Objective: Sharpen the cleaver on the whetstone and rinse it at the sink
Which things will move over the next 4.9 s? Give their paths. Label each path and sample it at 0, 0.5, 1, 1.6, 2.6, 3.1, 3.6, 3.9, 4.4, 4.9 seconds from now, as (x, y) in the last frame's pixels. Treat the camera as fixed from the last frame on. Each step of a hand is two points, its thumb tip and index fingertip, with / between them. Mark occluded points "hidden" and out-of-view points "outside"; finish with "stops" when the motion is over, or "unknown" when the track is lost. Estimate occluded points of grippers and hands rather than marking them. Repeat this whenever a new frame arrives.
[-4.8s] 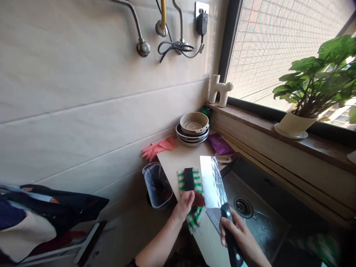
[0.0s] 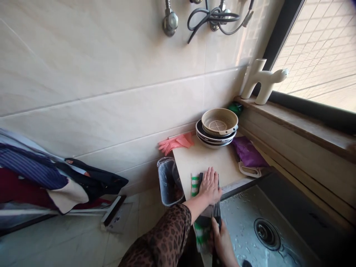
steel cleaver with black handle: (211, 207) (213, 238) (212, 222) (212, 232) (211, 210) (213, 232) (213, 234) (213, 239) (212, 211) (212, 226)
left hand: (223, 198)/(217, 179) (225, 203)/(219, 182) (224, 200)/(217, 181) (224, 201)/(218, 181) (223, 198)/(219, 180) (225, 207)/(220, 185) (226, 208)/(220, 186) (226, 209)/(221, 187) (224, 201)/(220, 182) (225, 207)/(221, 186)
right hand: (213, 223)/(212, 224) (213, 233)/(213, 234) unknown

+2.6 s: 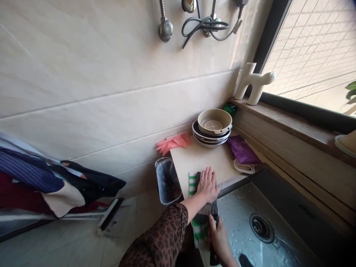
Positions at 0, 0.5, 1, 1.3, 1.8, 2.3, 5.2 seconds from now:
steel cleaver with black handle: (208, 205) (210, 227) (209, 228) (210, 233) (208, 206) (209, 221) (192, 210)
left hand: (219, 194)/(215, 177) (221, 202)/(216, 182) (222, 203)/(216, 183) (222, 204)/(217, 183) (220, 197)/(216, 179) (221, 202)/(217, 183) (194, 214)/(190, 216)
right hand: (211, 222)/(209, 225) (208, 232)/(211, 235) (206, 231)/(210, 231) (209, 235)/(211, 240) (211, 224)/(209, 229) (212, 232)/(211, 236) unknown

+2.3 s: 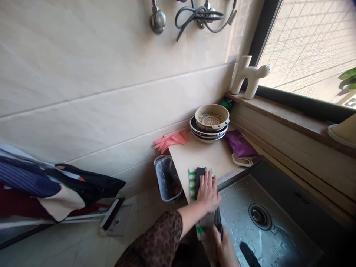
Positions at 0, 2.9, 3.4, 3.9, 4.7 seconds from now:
steel cleaver with black handle: (210, 214) (194, 204) (195, 203) (192, 203) (193, 214)
left hand: (221, 195)/(216, 176) (195, 208)/(192, 210) (195, 208)/(192, 202) (193, 209)/(190, 206) (190, 223)/(192, 220)

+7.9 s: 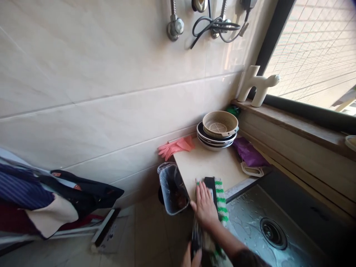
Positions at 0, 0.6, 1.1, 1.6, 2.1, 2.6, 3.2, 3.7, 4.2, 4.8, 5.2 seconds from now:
steel cleaver with black handle: (201, 232) (202, 209) (202, 229) (205, 234) (203, 207) (202, 235) (204, 210) (203, 232) (204, 234) (203, 222) (203, 237)
left hand: (204, 233)/(200, 229) (204, 230)/(201, 230) (207, 237)/(201, 234) (207, 237)/(201, 234) (203, 230)/(201, 229) (206, 241)/(201, 239) (204, 234)/(202, 233) (207, 241)/(201, 239) (206, 238)/(202, 238) (206, 237)/(202, 236) (206, 240)/(200, 236)

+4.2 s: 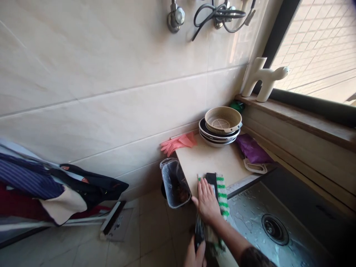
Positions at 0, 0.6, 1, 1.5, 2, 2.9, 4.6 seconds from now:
steel cleaver with black handle: (204, 226) (204, 215) (203, 229) (205, 229) (205, 203) (203, 223) (203, 203)
left hand: (206, 229)/(202, 229) (206, 228)/(203, 228) (207, 231)/(201, 228) (208, 232)/(202, 228) (206, 220)/(204, 220) (206, 233)/(200, 230) (203, 222)/(200, 222)

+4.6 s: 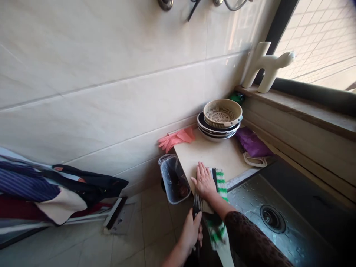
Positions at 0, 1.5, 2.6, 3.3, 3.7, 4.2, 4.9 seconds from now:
steel cleaver with black handle: (202, 200) (203, 203) (204, 201) (202, 198) (200, 202) (204, 215) (204, 222)
left hand: (203, 219)/(200, 219) (205, 223)/(202, 223) (206, 219)/(203, 219) (203, 214)/(200, 214) (202, 210)/(199, 211) (205, 219)/(200, 218) (206, 224)/(199, 221)
right hand: (191, 184)/(197, 172) (191, 186)/(196, 174) (193, 184)/(197, 173) (191, 181)/(195, 170) (190, 178)/(194, 168) (190, 190)/(193, 177) (190, 195)/(194, 181)

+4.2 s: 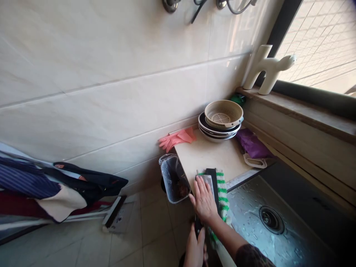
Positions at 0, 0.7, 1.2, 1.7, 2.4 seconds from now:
steel cleaver with black handle: (204, 211) (204, 217) (203, 195) (201, 200) (202, 204)

